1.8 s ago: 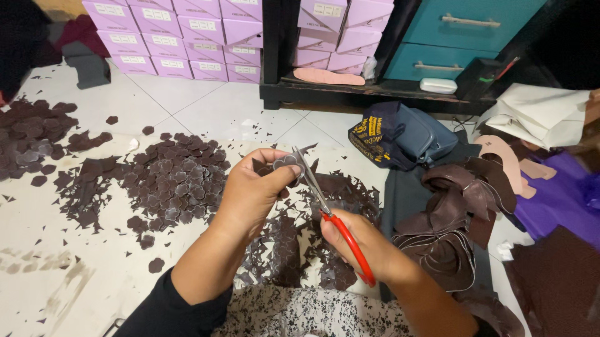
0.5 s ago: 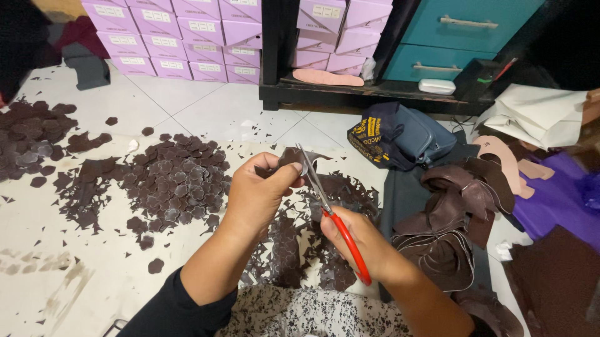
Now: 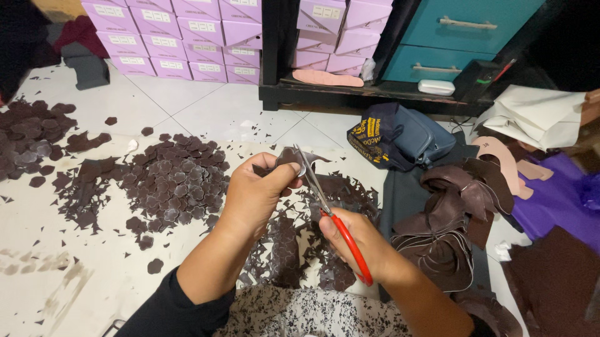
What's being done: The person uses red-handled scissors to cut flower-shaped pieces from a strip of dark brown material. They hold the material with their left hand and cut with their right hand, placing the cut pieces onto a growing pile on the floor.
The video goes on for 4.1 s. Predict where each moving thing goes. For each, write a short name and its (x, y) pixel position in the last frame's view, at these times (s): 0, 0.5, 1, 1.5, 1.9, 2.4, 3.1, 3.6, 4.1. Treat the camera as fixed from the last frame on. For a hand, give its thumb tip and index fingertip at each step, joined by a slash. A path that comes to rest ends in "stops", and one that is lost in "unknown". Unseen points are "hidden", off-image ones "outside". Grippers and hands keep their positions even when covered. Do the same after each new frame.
brown flower-shaped cutout: (292, 162) (299, 167) (302, 173) (303, 173) (307, 174) (306, 174) (295, 177) (293, 176) (291, 167)
left hand: (294, 165)/(289, 170) (302, 169)/(295, 173) (302, 169)/(298, 165) (300, 166)/(290, 170) (302, 167)/(294, 172) (303, 168)/(293, 172) (296, 171)/(286, 170) (294, 168)/(286, 167) (292, 173)/(289, 158)

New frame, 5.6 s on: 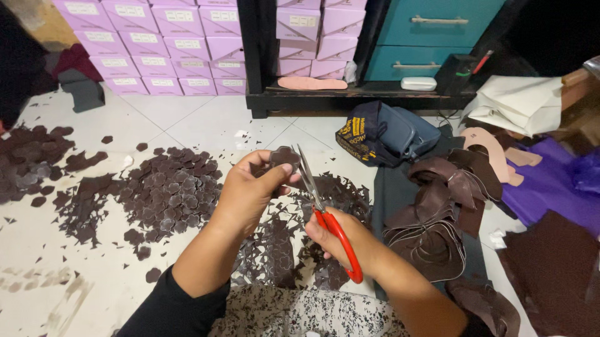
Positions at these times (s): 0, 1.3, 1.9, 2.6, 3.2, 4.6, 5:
brown flower-shaped cutout: (284, 160) (284, 161) (283, 161) (291, 174) (289, 174) (306, 174) (305, 174)
brown material piece with flower outline: (259, 170) (257, 174) (256, 173) hidden hidden (272, 181) (272, 182)
left hand: (287, 165)/(286, 160) (287, 167)/(284, 164) (286, 167)/(282, 164) (289, 174)/(289, 172) (293, 176)/(292, 173) (306, 173)/(306, 175) (305, 172)/(304, 173)
right hand: (310, 225)/(313, 232) (312, 217)/(322, 233) (309, 218)/(324, 234) (324, 219)/(322, 236) (322, 219)/(325, 237) (327, 209)/(322, 228) (323, 207)/(321, 228)

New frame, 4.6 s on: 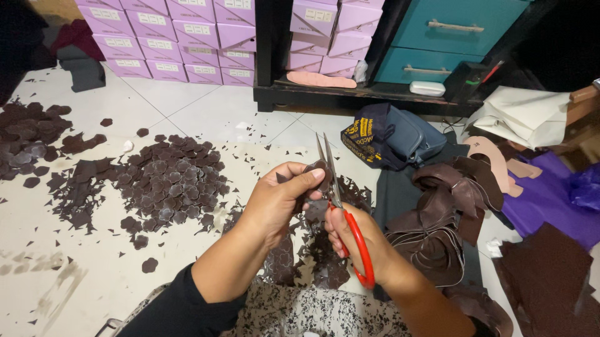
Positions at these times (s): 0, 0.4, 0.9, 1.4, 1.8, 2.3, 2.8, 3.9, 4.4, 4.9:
red-handled scissors: (340, 207) (338, 205) (337, 206) (336, 205) (344, 190) (336, 184) (331, 190) (325, 202) (317, 205) (319, 207)
brown material piece with flower outline: (282, 179) (282, 180) (279, 178) (283, 179) (279, 180) (238, 174) (235, 172) (281, 161) (282, 167) (285, 169)
left hand: (318, 173)/(317, 174) (317, 172)/(315, 173) (315, 172)/(314, 175) (316, 171)/(316, 173) (308, 175)/(310, 164) (234, 171)/(226, 177) (232, 156)/(239, 154) (282, 163)/(285, 163) (287, 167)/(290, 171) (291, 170)/(293, 177)
right hand: (337, 211)/(329, 230) (332, 208)/(328, 229) (336, 211)/(329, 230) (330, 206)/(331, 230) (343, 192)/(335, 216) (339, 181)/(326, 207) (324, 195)/(319, 214) (314, 214)/(310, 216) (313, 214)/(306, 223) (316, 213)/(313, 229)

